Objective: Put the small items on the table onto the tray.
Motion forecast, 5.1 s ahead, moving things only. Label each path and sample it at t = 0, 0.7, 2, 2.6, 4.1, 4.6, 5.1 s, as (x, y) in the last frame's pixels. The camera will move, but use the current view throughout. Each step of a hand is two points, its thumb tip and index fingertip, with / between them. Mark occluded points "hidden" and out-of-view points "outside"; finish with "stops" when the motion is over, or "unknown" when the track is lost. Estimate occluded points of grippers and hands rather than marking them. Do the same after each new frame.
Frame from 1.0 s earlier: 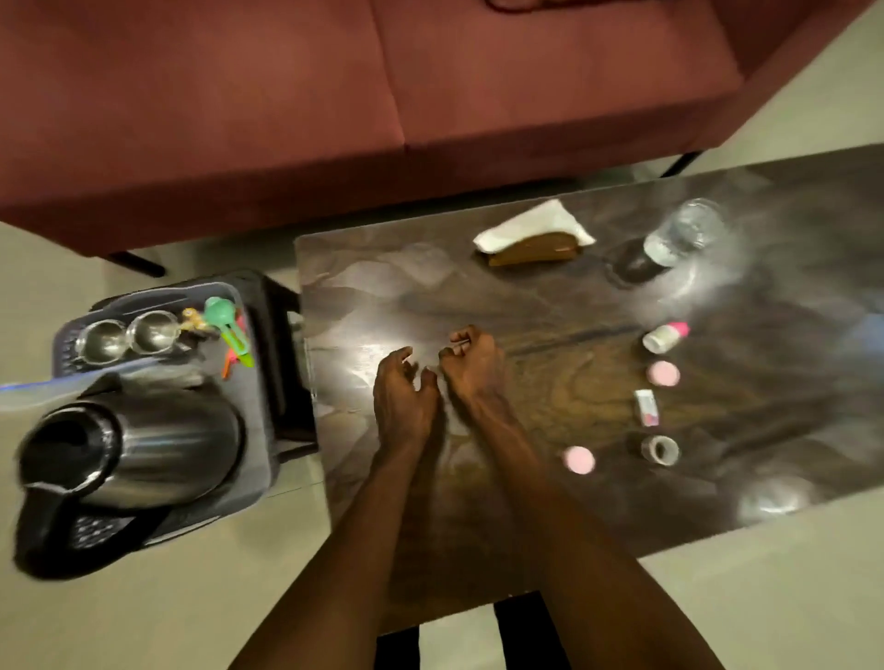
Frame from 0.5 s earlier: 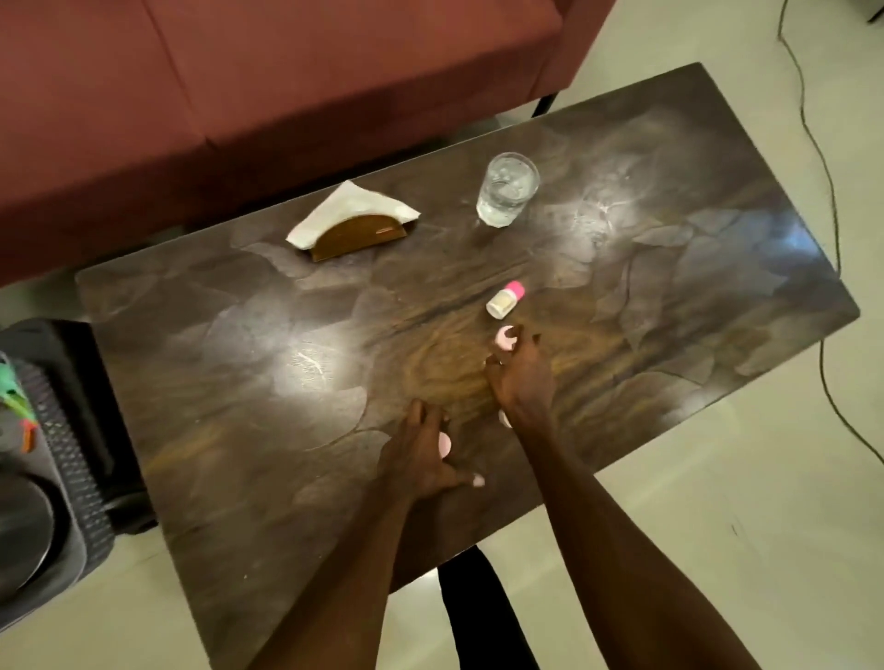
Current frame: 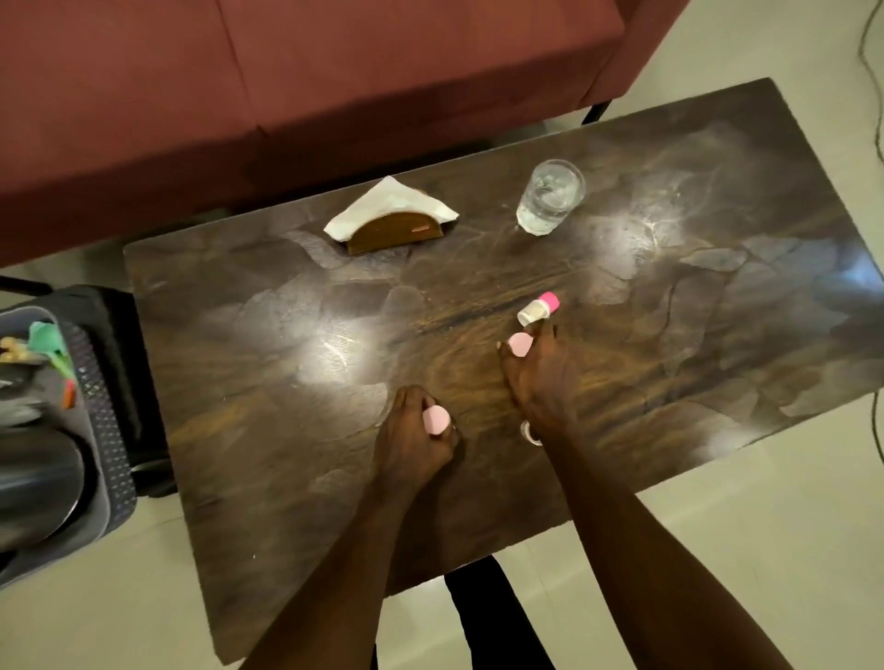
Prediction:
small round pale pink jar: (437, 420) (78, 401) (90, 416) (82, 439) hidden hidden (92, 442)
small round pale pink jar: (521, 344) (89, 341) (75, 396) (82, 416) hidden hidden (83, 416)
small white bottle with bright pink cap: (539, 309) (539, 309) (539, 309) (539, 309) (539, 309) (518, 292) (433, 305)
small white and pink box: (521, 384) (521, 384) (521, 384) (521, 384) (521, 384) (515, 378) (382, 342)
left hand: (455, 431)/(433, 412) (56, 411)/(27, 408) (89, 436)/(73, 423) (70, 462)/(56, 441) (555, 387)/(514, 382) (535, 379)/(508, 375) (395, 342)/(375, 345)
right hand: (504, 344)/(528, 332) (69, 368)/(53, 339) (53, 400)/(35, 392) (52, 416)/(44, 403) unknown

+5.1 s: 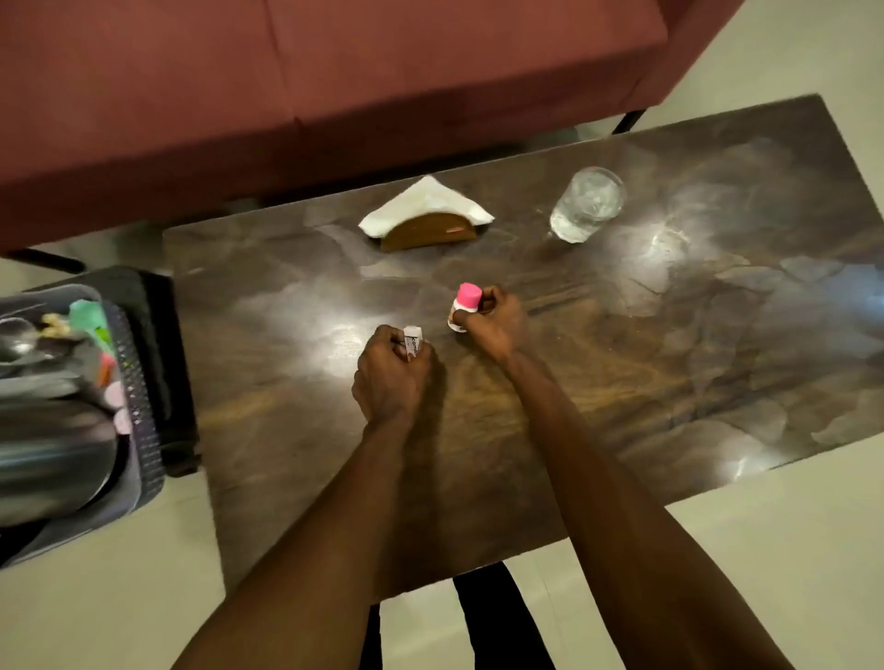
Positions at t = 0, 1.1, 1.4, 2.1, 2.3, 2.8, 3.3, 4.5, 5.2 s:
small white bottle with bright pink cap: (464, 307) (79, 422) (89, 431) (111, 449) stops
small white and pink box: (413, 341) (95, 479) (112, 476) (105, 477) (93, 482) (90, 497) hidden hidden hidden
small white tape roll: (560, 438) (560, 438) (560, 438) (560, 438) (560, 438) (560, 438) hidden (173, 393) (71, 409)
left hand: (426, 341)/(406, 344) (108, 473)/(94, 491) (120, 476)/(110, 484) (123, 478)/(105, 487) (100, 485)/(96, 492) (288, 393)/(271, 377) (521, 422)/(513, 398) (153, 449)/(140, 437) (115, 480)/(89, 457)
right hand: (451, 313)/(467, 307) (67, 443)/(72, 411) (82, 442)/(82, 419) (103, 453)/(106, 429) (107, 457)/(99, 424) (304, 388)/(309, 344) (545, 421)/(575, 397) (174, 415)/(176, 377) (87, 406)/(79, 383)

